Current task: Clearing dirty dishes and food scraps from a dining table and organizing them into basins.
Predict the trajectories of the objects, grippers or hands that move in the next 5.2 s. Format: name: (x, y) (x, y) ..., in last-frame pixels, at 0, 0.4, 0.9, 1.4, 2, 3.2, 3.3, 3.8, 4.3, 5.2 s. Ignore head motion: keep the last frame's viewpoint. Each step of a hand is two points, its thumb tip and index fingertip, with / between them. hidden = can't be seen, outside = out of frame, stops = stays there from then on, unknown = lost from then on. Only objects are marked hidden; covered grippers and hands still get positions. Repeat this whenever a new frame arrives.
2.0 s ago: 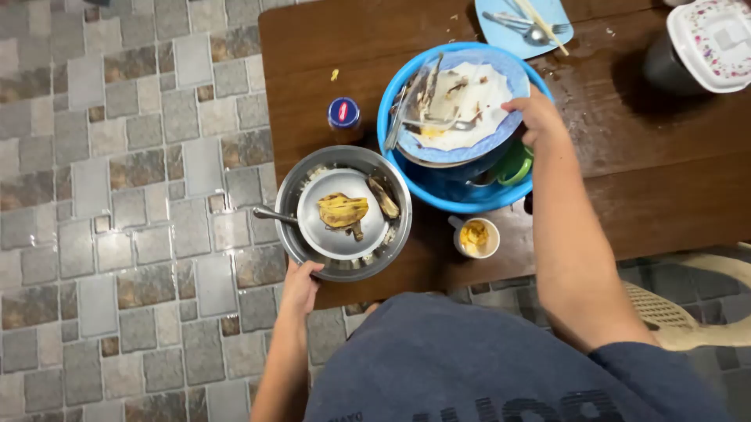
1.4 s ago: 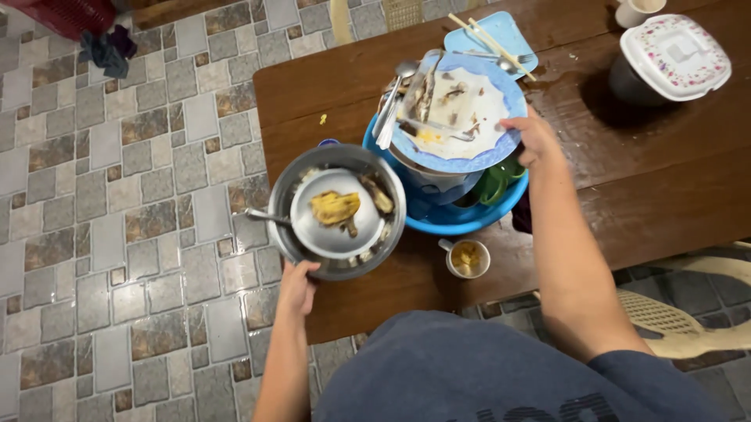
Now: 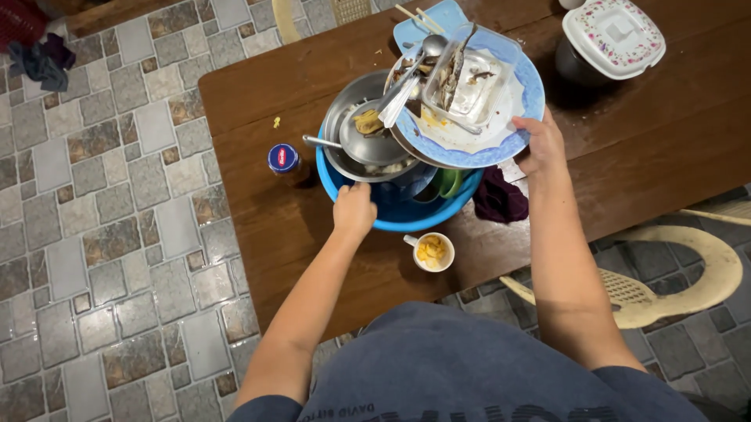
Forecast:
blue-rimmed round plate: (472, 100) (478, 102) (464, 117) (425, 136) (466, 123) (411, 133) (419, 134) (469, 137) (476, 133) (476, 136)
beige round plate: (460, 111) (468, 113) (450, 123) (404, 141) (357, 138) (403, 150) (411, 151) (463, 148) (469, 145) (469, 148)
clear plastic container: (472, 80) (481, 79) (462, 97) (419, 117) (463, 110) (399, 125) (413, 122) (463, 122) (449, 97) (367, 128)
metal spoon: (452, 118) (460, 121) (443, 135) hidden hidden hidden hidden (453, 158) (471, 159) (454, 154)
bunch of metal cutlery: (407, 82) (416, 84) (398, 107) (366, 137) (406, 132) (354, 155) (363, 149) (413, 126) (426, 101) (421, 128)
left hand: (366, 202)/(366, 193) (359, 189)/(361, 189) (359, 153)/(365, 148) (340, 137)/(345, 123) (298, 143)/(299, 123) (328, 139)/(333, 123) (337, 134)/(343, 119) (442, 137)/(412, 95) (452, 154)/(442, 147) (417, 158)/(398, 144)
right hand: (515, 122)/(522, 88) (523, 125)/(531, 93) (512, 135)/(514, 108) (474, 139)/(473, 117) (526, 119)/(514, 113) (467, 128)/(454, 123) (472, 138)/(456, 131) (511, 153)/(520, 118) (520, 156)/(534, 122) (521, 157)/(531, 124)

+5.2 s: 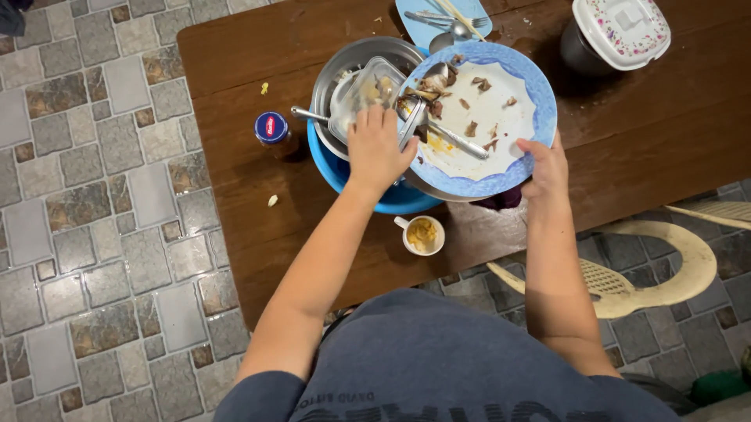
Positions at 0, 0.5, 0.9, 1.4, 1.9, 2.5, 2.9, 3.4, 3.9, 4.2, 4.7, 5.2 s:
blue-rimmed round plate: (476, 118) (492, 112) (487, 118) (480, 117) (486, 111) (479, 90) (467, 87) (462, 90) (462, 91) (460, 90) (486, 95) (575, 72)
beige round plate: (468, 130) (478, 124) (474, 128) (472, 127) (479, 120) (471, 111) (463, 113) (459, 111) (459, 113) (457, 112) (468, 112) (541, 76)
metal spoon: (452, 136) (452, 119) (449, 126) (443, 128) (455, 103) (419, 93) (452, 86) (404, 109) (403, 96) (409, 130) (376, 125) (407, 128)
bunch of metal cutlery: (420, 105) (388, 91) (386, 146) hidden hidden hidden hidden hidden hidden hidden hidden hidden
left hand: (415, 137)/(395, 121) (378, 128)/(374, 117) (382, 151)/(376, 150) (411, 142)/(415, 123) (448, 117)/(457, 95) (410, 113)/(419, 82) (433, 120)/(432, 73) (399, 124)/(398, 118) (395, 114)/(398, 99) (395, 154)/(397, 147) (378, 142)/(375, 134) (405, 133)/(404, 117)
right hand: (520, 144)/(533, 110) (536, 140)/(553, 106) (534, 140)/(548, 104) (526, 138)/(539, 103) (540, 114)/(546, 80) (525, 58)/(519, 37) (510, 57)/(517, 32) (507, 58)/(511, 36) (507, 61)/(511, 40) (505, 57)/(508, 35) (535, 68)/(535, 42) (636, 70)/(640, 37)

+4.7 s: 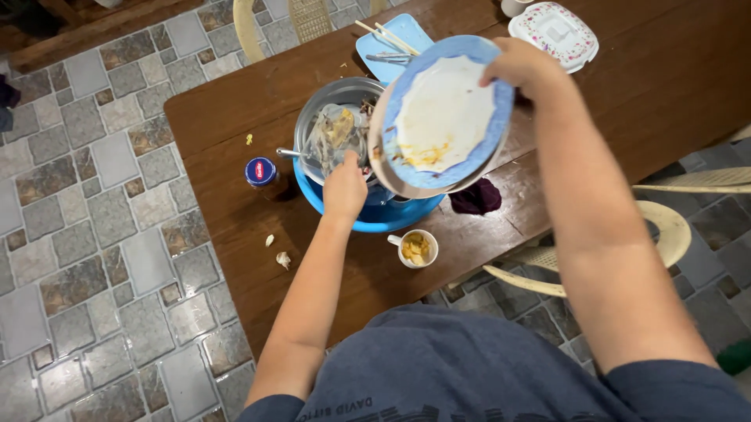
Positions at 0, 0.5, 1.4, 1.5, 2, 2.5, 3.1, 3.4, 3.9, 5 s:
large metal bowl: (346, 134) (346, 134) (346, 134) (346, 134) (346, 134) (344, 139) (331, 149) (331, 146) (327, 153) (334, 140)
blue-rimmed round plate: (447, 113) (517, 84) (465, 53) (473, 62) (514, 79) (506, 82) (480, 78) (447, 73) (402, 84) hidden
beige round plate: (434, 129) (490, 90) (452, 55) (461, 66) (495, 81) (489, 84) (469, 80) (444, 74) (423, 89) hidden
clear plastic container: (331, 141) (331, 141) (331, 141) (331, 141) (331, 141) (331, 141) (318, 151) (315, 148) (313, 158) (317, 147)
metal spoon: (356, 156) (386, 152) (352, 178) stops
left hand: (359, 169)/(356, 162) (382, 156)/(379, 143) (415, 108)/(413, 108) (416, 116)/(411, 117) (427, 150)/(420, 129) (419, 155)/(411, 146) (412, 156)/(401, 147) (411, 155)/(404, 146) (417, 159)/(413, 145) (427, 176)/(424, 167)
right hand: (483, 83)/(479, 63) (568, 72)/(565, 46) (498, 26)/outside (512, 37)/(511, 19) (559, 58)/(558, 36) (548, 57)/(548, 33) (516, 48)/(516, 24) (474, 41)/(468, 7) (403, 66)/(401, 40) (374, 85)/(370, 70)

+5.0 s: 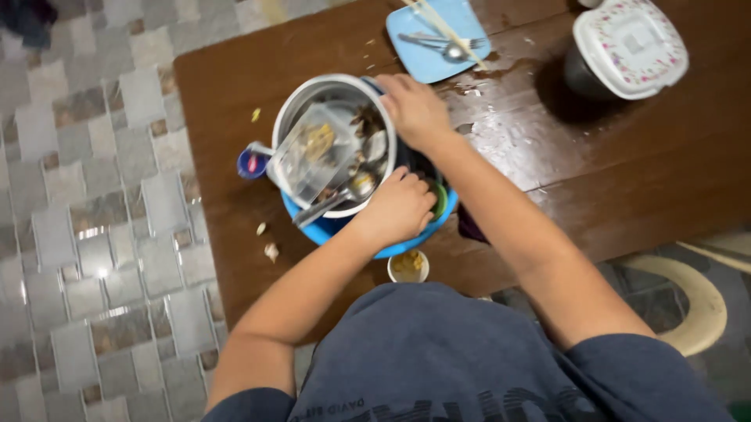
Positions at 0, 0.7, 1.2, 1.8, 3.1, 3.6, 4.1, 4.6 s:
white cup with orange leftovers: (407, 266) (407, 266) (403, 267) (413, 280) (372, 228) stops
light blue square plate: (439, 38) (439, 38) (439, 38) (439, 38) (439, 38) (439, 38) (450, 28) (514, 61)
metal spoon and fork: (444, 46) (444, 46) (444, 46) (444, 46) (444, 46) (444, 46) (450, 38) (520, 72)
wooden chopstick: (452, 32) (452, 32) (452, 32) (452, 32) (452, 32) (452, 32) (465, 4) (525, 26)
wooden chopstick: (437, 23) (437, 23) (437, 23) (437, 23) (437, 23) (437, 23) (440, 4) (487, 26)
left hand: (425, 214)/(425, 201) (278, 262)/(246, 231) (270, 244)/(267, 237) (344, 243)/(349, 235) (358, 206)/(359, 191) (399, 116)/(401, 102) (381, 133)/(382, 120) (394, 164)/(391, 129)
right hand: (382, 100)/(380, 79) (310, 285)/(299, 273) (382, 284)/(382, 269) (390, 311)/(409, 260) (472, 176)/(470, 172) (447, 88)/(446, 90) (461, 87)/(458, 90) (565, 114)/(563, 111)

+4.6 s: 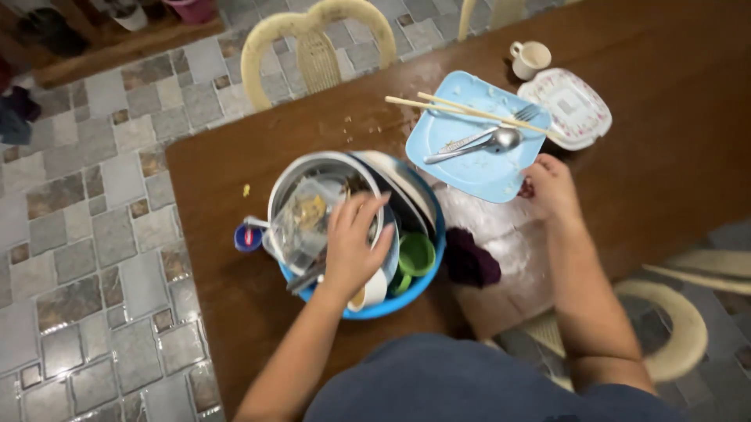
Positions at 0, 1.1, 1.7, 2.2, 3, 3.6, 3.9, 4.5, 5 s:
light blue square plate: (479, 136) (417, 247) (415, 232) (463, 229) (472, 246) (506, 218) (414, 209) (382, 190) (382, 190)
metal spoon and fork: (483, 142) (398, 237) (378, 210) (324, 242) (347, 209) stops
wooden chopstick: (483, 114) (402, 225) (352, 205) (311, 236) (337, 208) (320, 228) stops
wooden chopstick: (452, 110) (398, 228) (330, 287) (302, 255) hidden hidden (309, 282) stops
left hand: (389, 228)/(384, 198) (378, 257)/(381, 242) (377, 237)/(375, 221) (312, 263)/(319, 243) (364, 247)/(348, 220) (379, 253)/(371, 227) (401, 236)/(394, 207) (304, 194)/(270, 176) (308, 194)/(273, 181)
right hand: (525, 167)/(523, 165) (471, 273)/(466, 265) (462, 260)/(459, 252) (508, 273)/(507, 268) (510, 294)/(511, 291) (542, 273)/(547, 265) (461, 262)/(467, 266) (417, 248)/(415, 227) (406, 217)/(403, 195)

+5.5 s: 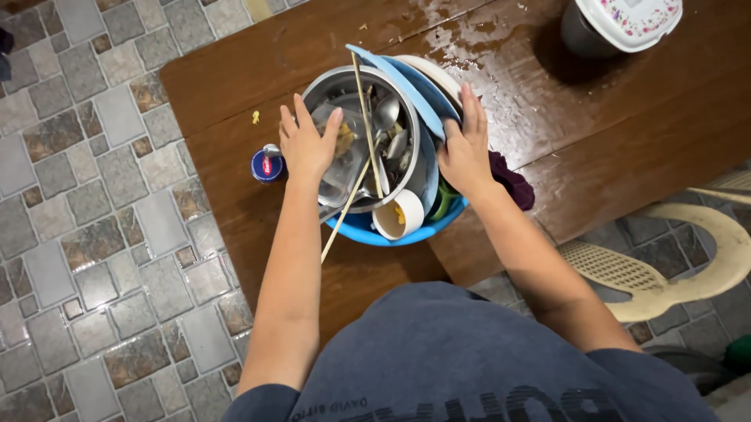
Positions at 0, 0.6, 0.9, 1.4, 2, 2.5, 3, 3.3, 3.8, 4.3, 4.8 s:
wooden chopstick: (367, 124) (367, 124) (367, 124) (352, 131) (370, 261) (357, 232) (340, 219) stops
wooden chopstick: (347, 205) (347, 205) (346, 215) (332, 238) (296, 286) (354, 244) (338, 221) stops
dark purple cloth: (512, 182) (512, 182) (512, 182) (512, 182) (512, 182) (512, 182) (512, 182) (501, 171) (533, 105) (542, 1) (467, 79)
left hand: (339, 114)/(294, 95) (352, 192)/(322, 175) (344, 248)/(329, 244) (319, 273)/(316, 261) (276, 320)/(274, 315) (374, 276)/(362, 255) (374, 265)/(365, 250) (441, 248)/(444, 235) (528, 175)/(532, 164) (538, 155)/(543, 145) (520, 192)/(524, 181)
right hand: (449, 141)/(445, 125) (444, 173)/(457, 147) (386, 200)/(377, 192) (363, 182)/(359, 172) (380, 253)/(384, 250) (368, 247)/(360, 236) (492, 211)/(496, 199) (485, 191)/(486, 162) (528, 137)/(529, 108) (527, 19)/outside (487, 99)/(469, 83)

